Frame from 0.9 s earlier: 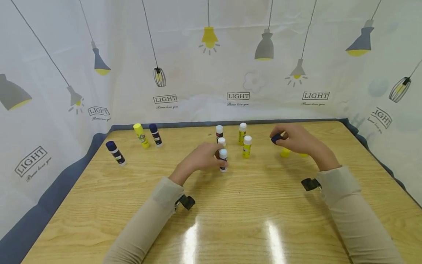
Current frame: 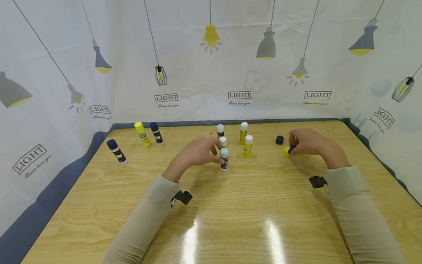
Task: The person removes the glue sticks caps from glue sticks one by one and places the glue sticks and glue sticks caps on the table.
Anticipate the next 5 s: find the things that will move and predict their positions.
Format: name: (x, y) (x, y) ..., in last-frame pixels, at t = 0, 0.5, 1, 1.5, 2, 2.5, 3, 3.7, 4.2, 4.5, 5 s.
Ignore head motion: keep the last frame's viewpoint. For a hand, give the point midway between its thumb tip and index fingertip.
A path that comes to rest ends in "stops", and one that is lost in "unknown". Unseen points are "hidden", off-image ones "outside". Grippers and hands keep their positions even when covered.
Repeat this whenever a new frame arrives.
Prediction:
navy glue stick cap: (291, 150) (292, 161) stops
dark-labelled glue stick: (158, 136) (158, 136) (158, 136) (158, 136) (158, 136) (158, 137) (165, 138) (186, 132) (204, 136) (217, 141) (225, 152)
navy glue stick cap: (154, 126) (154, 126) (154, 126) (154, 126) (154, 126) (155, 127) (162, 127) (187, 116) (211, 122) (227, 133) (241, 147)
left hand: (223, 154) (211, 145) (166, 119) (156, 122) (157, 127) (161, 128) (169, 130) (194, 122) (213, 132) (226, 141) (234, 154)
right hand: (286, 150) (288, 159) (289, 158) (283, 150) (280, 150) (279, 150) (276, 148) (264, 146) (253, 142) (242, 138) (235, 146)

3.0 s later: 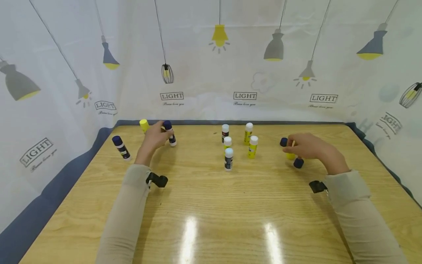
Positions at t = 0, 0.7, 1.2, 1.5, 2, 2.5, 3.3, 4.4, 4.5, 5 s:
dark-labelled glue stick: (171, 136) (192, 130) (211, 135) (224, 141) (232, 152) (235, 151) (234, 140) (256, 158) stops
navy glue stick cap: (167, 125) (193, 115) (218, 122) (234, 133) (248, 147) (250, 145) (290, 119) (291, 126) (293, 127) (304, 139)
left hand: (174, 129) (199, 121) (219, 131) (231, 141) (240, 155) (242, 153) (239, 140) (259, 155) (259, 154) (260, 145)
right hand: (281, 150) (270, 147) (259, 143) (248, 138) (241, 147) (243, 148) (282, 124) (283, 130) (285, 131) (295, 141)

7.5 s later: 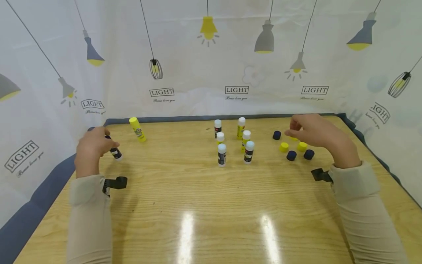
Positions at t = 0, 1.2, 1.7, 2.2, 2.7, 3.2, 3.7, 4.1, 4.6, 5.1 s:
dark-labelled glue stick: (115, 152) (124, 148) (154, 142) (182, 139) (200, 144) (216, 155) (223, 157) (223, 156) (221, 154) (217, 147)
navy glue stick cap: (107, 139) (127, 134) (160, 125) (191, 128) (211, 136) (228, 149) (236, 151) (235, 151) (248, 134) (253, 130)
left hand: (118, 139) (132, 138) (164, 133) (192, 137) (209, 146) (225, 154) (230, 159) (231, 159) (229, 157) (225, 145)
right hand: (284, 134) (276, 140) (271, 142) (265, 144) (251, 141) (236, 135) (233, 153) (233, 152) (245, 139) (249, 135)

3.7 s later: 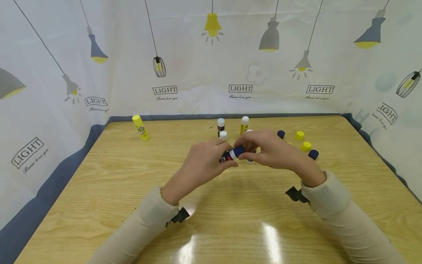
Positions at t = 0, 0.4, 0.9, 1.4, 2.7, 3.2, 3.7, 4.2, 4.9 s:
dark-labelled glue stick: (226, 157) (227, 156) (224, 154) (220, 147) (225, 169) stops
navy glue stick cap: (239, 151) (239, 151) (253, 135) (256, 132) (261, 138) (264, 141) (262, 143) (262, 144) (259, 146)
left hand: (233, 159) (234, 158) (232, 157) (228, 145) (230, 167) stops
right hand: (236, 153) (236, 152) (248, 139) (253, 135) (256, 140) (258, 145) (258, 146) (257, 147) (255, 149)

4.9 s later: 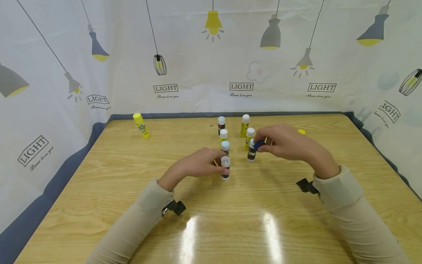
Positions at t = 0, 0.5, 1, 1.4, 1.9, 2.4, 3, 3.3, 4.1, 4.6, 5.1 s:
navy glue stick cap: (259, 145) (257, 146) (256, 148) (256, 147) (259, 144) (263, 142) (271, 138) (276, 137) (295, 138) (311, 146) (307, 165)
left hand: (229, 168) (228, 170) (228, 171) (228, 171) (228, 170) (228, 170) (228, 169) (227, 169) (227, 166) (213, 153) (180, 122)
right hand: (255, 148) (253, 149) (252, 150) (252, 149) (255, 147) (259, 144) (266, 140) (269, 138) (287, 139) (306, 145) (300, 160)

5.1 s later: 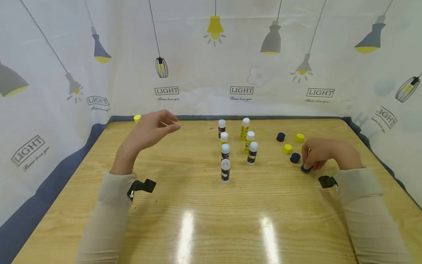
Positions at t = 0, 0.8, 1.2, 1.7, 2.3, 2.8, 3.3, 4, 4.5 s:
yellow glue stick with yellow cap: (138, 120) (138, 120) (138, 120) (142, 128) (147, 128) (152, 130) (163, 126) (182, 123) (197, 125)
left hand: (181, 125) (128, 103) (138, 116) (141, 119) (150, 125) (157, 124) (168, 122) (187, 122) (202, 125)
right hand: (300, 163) (297, 163) (294, 157) (290, 155) (289, 155) (287, 156) (284, 157) (276, 151) (264, 149)

